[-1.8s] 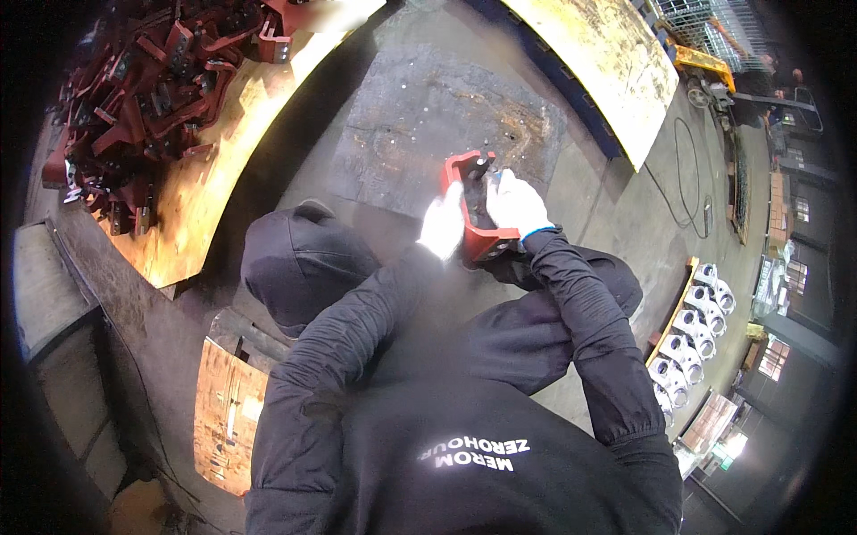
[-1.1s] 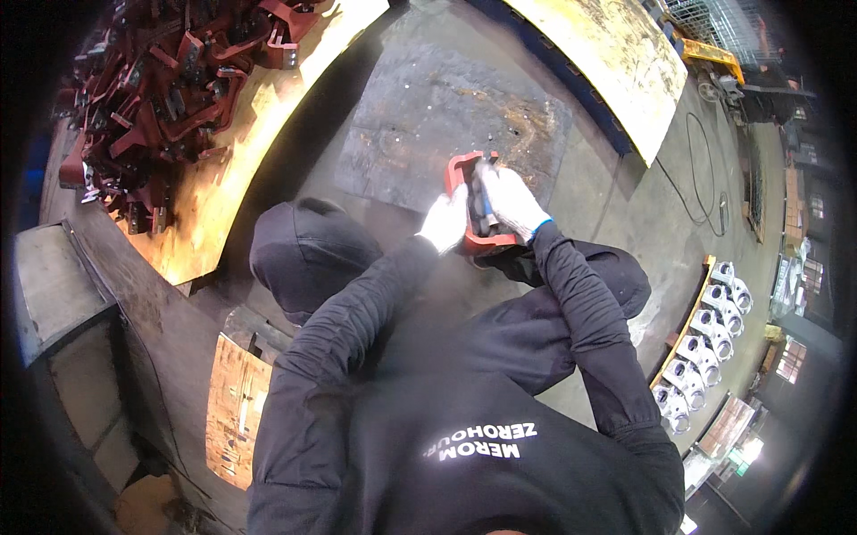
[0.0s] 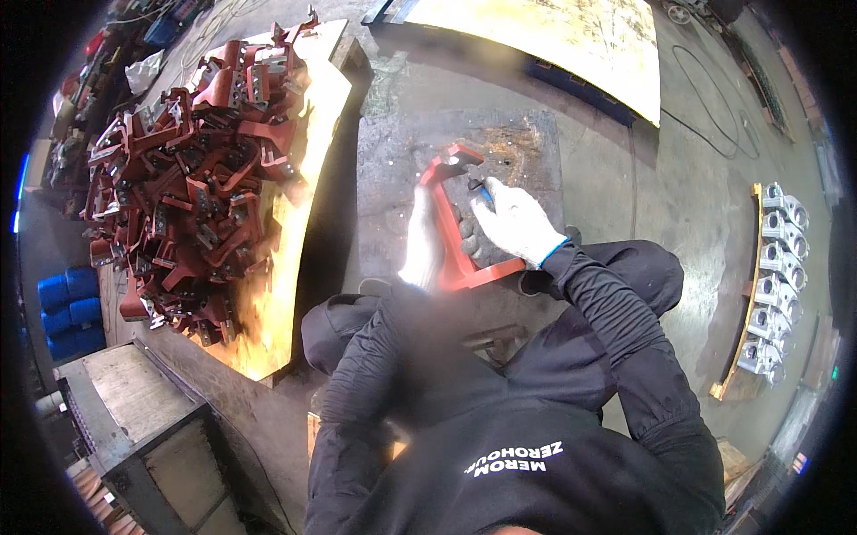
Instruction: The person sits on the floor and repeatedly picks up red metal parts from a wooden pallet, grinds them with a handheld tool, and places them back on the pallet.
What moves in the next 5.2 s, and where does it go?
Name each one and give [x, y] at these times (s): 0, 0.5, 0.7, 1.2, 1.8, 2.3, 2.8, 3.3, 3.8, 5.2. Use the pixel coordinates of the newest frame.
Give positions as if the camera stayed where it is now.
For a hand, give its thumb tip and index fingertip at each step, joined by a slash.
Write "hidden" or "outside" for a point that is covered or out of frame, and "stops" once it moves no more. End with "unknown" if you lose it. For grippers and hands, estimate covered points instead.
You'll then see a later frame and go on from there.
red U-shaped metal bracket: [449, 225] [448, 229] [449, 230] [465, 244] [466, 233] [455, 213] [447, 194] [414, 181] [405, 186] [403, 192]
blue-handled deburring tool: [483, 194] [485, 195] [483, 198] [478, 210] [511, 215] [522, 174] [506, 192] [534, 206] [503, 197] [493, 214]
left hand: [421, 178]/[473, 184] [428, 178]/[479, 185] [429, 179]/[484, 186] [452, 203]/[468, 211] [445, 192]/[469, 204] [453, 189]/[447, 194] [433, 173]/[470, 165] [406, 158]/[414, 159] [398, 166]/[405, 171] [398, 174]/[400, 171]
right hand: [476, 202]/[486, 189] [476, 202]/[490, 189] [475, 205]/[488, 195] [470, 221]/[485, 222] [501, 188]/[500, 205] [529, 141]/[514, 167] [485, 221]/[474, 207] [523, 217]/[524, 181] [496, 205]/[492, 175] [485, 223]/[497, 200]

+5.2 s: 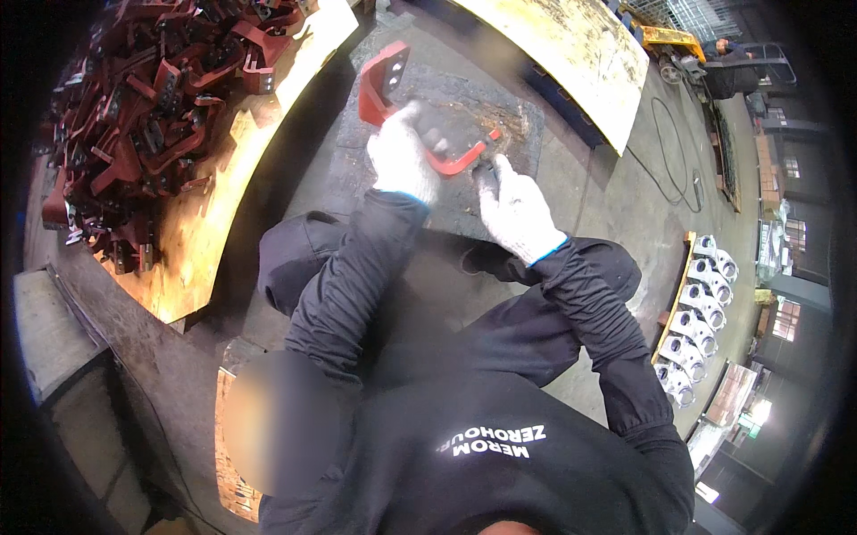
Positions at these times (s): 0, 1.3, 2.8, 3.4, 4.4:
red U-shaped metal bracket: [408, 128] [394, 110] [431, 116] [450, 152] [454, 194]
blue-handled deburring tool: [489, 175] [494, 165] [531, 181] [551, 158] [491, 163]
left hand: [413, 108]/[411, 108] [393, 86]/[390, 100] [454, 104]/[446, 115] [452, 139]/[456, 144] [456, 179]/[463, 198]
right hand: [482, 181]/[494, 165] [479, 166]/[491, 149] [520, 181]/[516, 163] [539, 153]/[542, 145] [487, 165]/[494, 157]

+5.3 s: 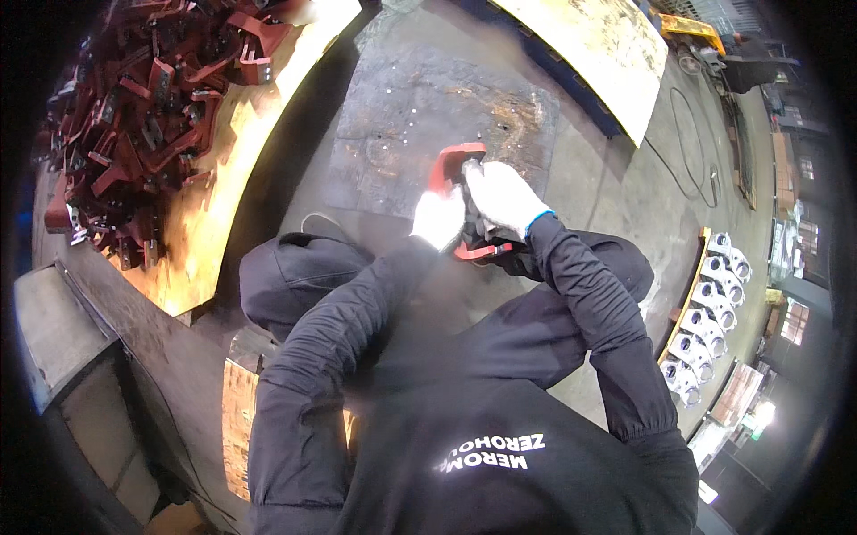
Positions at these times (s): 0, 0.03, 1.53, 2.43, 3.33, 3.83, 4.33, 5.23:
red U-shaped metal bracket: [458, 198] [457, 197] [460, 194] [457, 187] [453, 179] [451, 188] [456, 186] [457, 174]
blue-handled deburring tool: [475, 174] [479, 173] [478, 188] [474, 180] [488, 174] [463, 188] [490, 185] [494, 166]
left hand: [465, 188]/[455, 202] [464, 188]/[455, 203] [464, 180]/[461, 203] [456, 173]/[462, 192] [447, 164]/[458, 185] [448, 173]/[458, 193] [448, 168]/[461, 184] [447, 157]/[461, 166]
right hand: [466, 176]/[479, 184] [471, 174]/[484, 183] [473, 189]/[480, 188] [464, 175]/[465, 186] [488, 178]/[502, 173] [455, 191]/[460, 196] [480, 176]/[480, 193] [494, 168]/[505, 163]

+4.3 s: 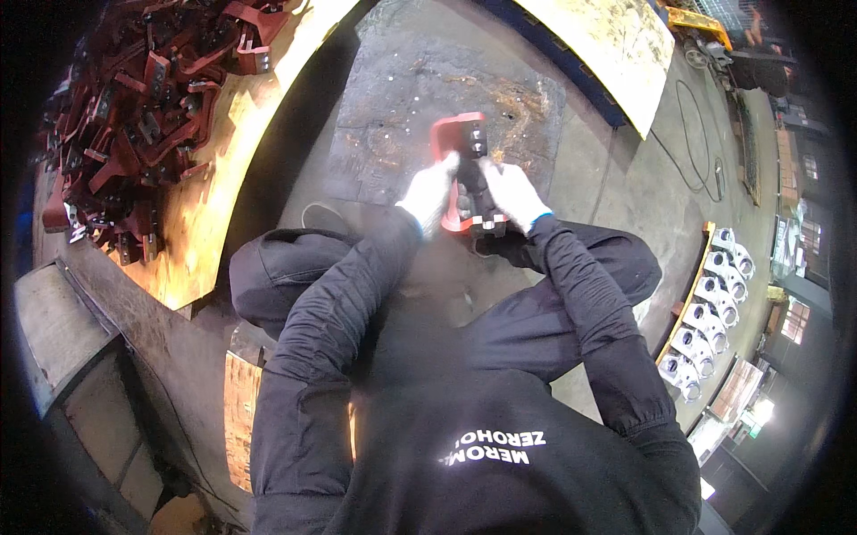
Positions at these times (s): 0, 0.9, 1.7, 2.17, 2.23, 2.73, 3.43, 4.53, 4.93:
red U-shaped metal bracket: [458, 174] [459, 161] [446, 164] [460, 159] [452, 152] [137, 205] [347, 519] hidden hidden
blue-handled deburring tool: [493, 173] [497, 153] [497, 154] [503, 172] [519, 156] hidden hidden [559, 154] [560, 153]
left hand: [450, 156]/[463, 171] [448, 144]/[463, 153] [439, 151]/[453, 165] [449, 141]/[462, 149] [443, 131]/[458, 138] [151, 224]/[134, 226] [346, 512]/[357, 508] [248, 80]/[233, 79] [148, 32]/[128, 45]
right hand: [483, 164]/[482, 181] [497, 155]/[508, 150] [482, 150]/[495, 172] [493, 160]/[489, 173] [512, 153]/[508, 162] [601, 128]/[602, 110] [554, 119]/[554, 100] [545, 156]/[558, 148] [547, 157]/[562, 155]

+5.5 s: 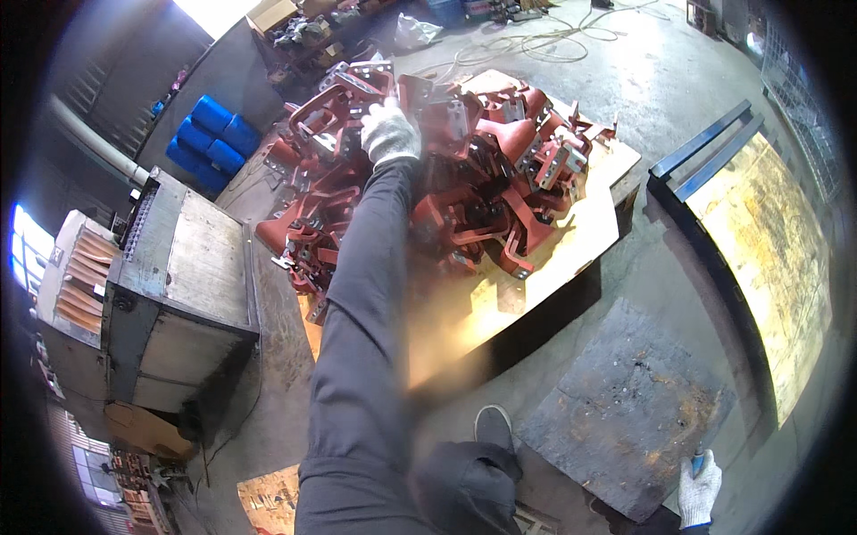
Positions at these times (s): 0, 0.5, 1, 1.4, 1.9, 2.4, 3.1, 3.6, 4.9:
blue-handled deburring tool: [698, 463] [701, 454] [624, 511] [650, 499] [667, 466] [666, 457] [667, 462] [658, 466] [653, 465]
red U-shaped metal bracket: [412, 110] [501, 180] [599, 447] [620, 443] [630, 449] [628, 451] [619, 457] [627, 451] [625, 458]
left hand: [409, 117]/[390, 106] [542, 210]/[538, 195] [614, 446]/[600, 427] [613, 447]/[629, 449] [634, 443]/[631, 454] [636, 451]/[632, 462] [630, 456]/[620, 472] [639, 453]/[632, 464] [637, 455]/[624, 475]
right hand: [685, 463]/[701, 456] [692, 460]/[706, 449] [624, 513]/[626, 504] [622, 507]/[632, 501] [664, 468]/[673, 455] [664, 458]/[674, 452] [663, 460]/[663, 465] [652, 469]/[663, 462] [656, 461]/[655, 458]

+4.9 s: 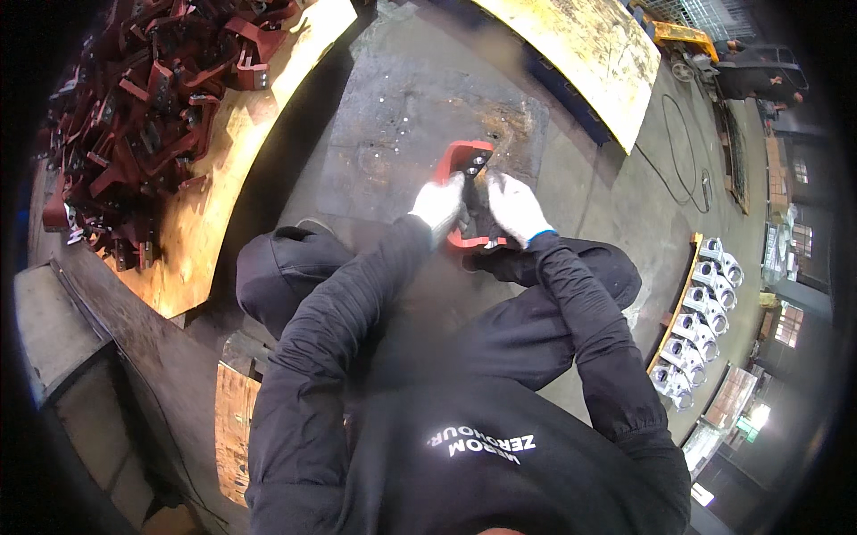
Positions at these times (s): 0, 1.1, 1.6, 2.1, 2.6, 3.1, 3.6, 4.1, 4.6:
blue-handled deburring tool: [493, 186] [465, 185] [487, 166] [486, 182] [482, 181] [482, 183] [492, 183] [504, 201] [512, 180]
red U-shaped metal bracket: [459, 195] [440, 185] [437, 183] [440, 179] [439, 179] [446, 189] [446, 169] [420, 161] [430, 163]
left hand: [463, 174]/[465, 204] [442, 163]/[460, 171] [437, 168]/[447, 181] [437, 160]/[448, 170] [436, 162]/[448, 168] [449, 172]/[454, 194] [459, 163]/[470, 165] [423, 146]/[432, 153] [433, 147]/[434, 151]
right hand: [491, 178]/[492, 182] [460, 191]/[470, 187] [475, 167]/[483, 180] [479, 189]/[489, 178] [476, 196]/[489, 187] [475, 180]/[484, 199] [498, 187]/[501, 183] [501, 208]/[501, 182] [508, 188]/[514, 168]

